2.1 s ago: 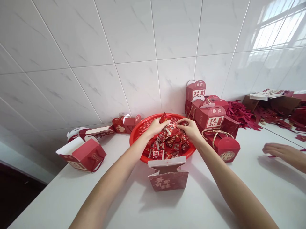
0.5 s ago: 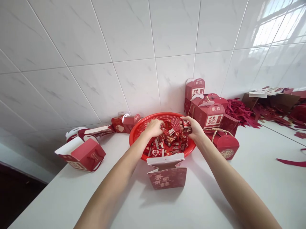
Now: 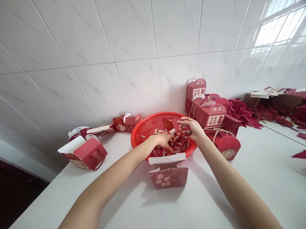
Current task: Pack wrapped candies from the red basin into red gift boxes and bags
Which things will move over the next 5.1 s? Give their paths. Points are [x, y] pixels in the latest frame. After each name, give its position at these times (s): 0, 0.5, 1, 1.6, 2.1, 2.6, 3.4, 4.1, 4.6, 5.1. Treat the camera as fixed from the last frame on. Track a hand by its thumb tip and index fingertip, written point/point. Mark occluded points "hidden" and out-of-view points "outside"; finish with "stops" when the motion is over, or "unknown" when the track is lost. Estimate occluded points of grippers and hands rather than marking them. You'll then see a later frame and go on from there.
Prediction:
left hand: [172, 153]/[176, 139] [174, 154]/[184, 152] [177, 148]/[177, 145] [177, 130]/[177, 131] [171, 133]/[176, 134] [174, 145]/[179, 138] [187, 131]/[184, 134] [170, 127]/[172, 128] [163, 139]/[163, 137] [157, 138]/[157, 137]
right hand: [177, 122]/[182, 118] [177, 122]/[181, 119] [178, 121]/[181, 118] [177, 122]/[181, 118] [177, 122]/[181, 119] [179, 119]/[181, 118] [180, 119]/[181, 116] [180, 116]/[182, 116] [176, 123]/[179, 123] [176, 123]/[178, 122]

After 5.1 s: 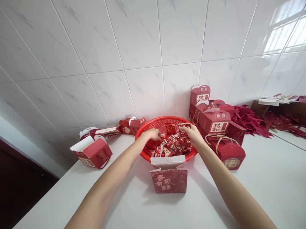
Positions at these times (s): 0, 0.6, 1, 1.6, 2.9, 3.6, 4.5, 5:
left hand: [160, 142]/[160, 141] [163, 146]/[158, 144] [165, 139]/[167, 140] [156, 141]/[156, 142] [165, 162]/[164, 158] [172, 136]/[171, 139] [176, 153]/[181, 142] [171, 135]/[169, 137]

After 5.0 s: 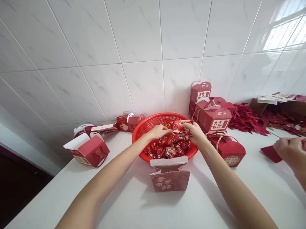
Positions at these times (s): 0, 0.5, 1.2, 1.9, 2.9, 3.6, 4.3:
left hand: [171, 132]/[169, 134] [173, 161]/[181, 146] [172, 144]/[177, 131] [172, 162]/[176, 163] [176, 136]/[178, 136] [166, 129]/[169, 135] [167, 143]/[169, 140]

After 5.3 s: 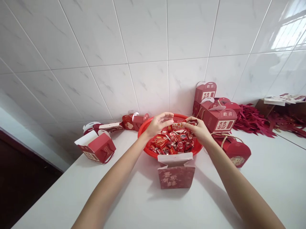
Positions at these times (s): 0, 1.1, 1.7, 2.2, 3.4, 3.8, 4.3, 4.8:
handful of red wrapped candies: [192, 125] [185, 147] [183, 144] hidden hidden hidden hidden hidden
left hand: [174, 122]/[174, 119] [172, 176]/[177, 163] [170, 169]/[180, 160] [170, 164]/[180, 156] [167, 161]/[177, 148] [165, 160]/[166, 161] [166, 159]/[167, 162] [171, 163]/[176, 158]
right hand: [181, 121]/[186, 122] [176, 151]/[175, 154] [170, 146]/[170, 148] [170, 135]/[179, 139] [179, 147]/[178, 141] [179, 152]/[183, 156] [189, 161]/[195, 164] [189, 154]/[196, 157]

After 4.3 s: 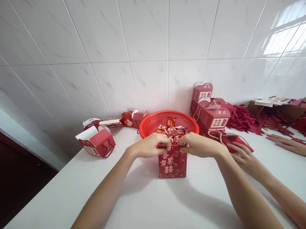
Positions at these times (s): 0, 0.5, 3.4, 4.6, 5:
dark red paper gift bag with gold characters: [173, 161] [176, 161] [233, 125] stops
left hand: [166, 151]/[167, 154] [170, 155]/[176, 150] [115, 123]/[104, 119] [128, 128]/[126, 121] [128, 128]/[125, 120]
right hand: [187, 154]/[192, 157] [187, 146]/[193, 149] [210, 112]/[218, 99] [198, 118]/[201, 109] [195, 119]/[197, 111]

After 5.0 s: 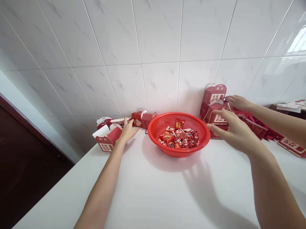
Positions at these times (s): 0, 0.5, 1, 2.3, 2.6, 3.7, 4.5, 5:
red and white gift bag with cartoon couple: [120, 122] [126, 111] [189, 159] [186, 178] [187, 179] [186, 177] stops
left hand: [138, 128]/[135, 120] [148, 118]/[146, 105] [178, 175]/[186, 135] [181, 156]/[183, 158] [181, 154]/[183, 156] [172, 152]/[175, 149] [176, 140]/[178, 141] [176, 136]/[184, 133]
right hand: [208, 123]/[210, 114] [206, 122]/[208, 111] [198, 135]/[192, 124] [189, 163]/[197, 165] [189, 156]/[197, 160] [188, 152]/[179, 142] [185, 142]/[180, 140] [180, 139]/[179, 137]

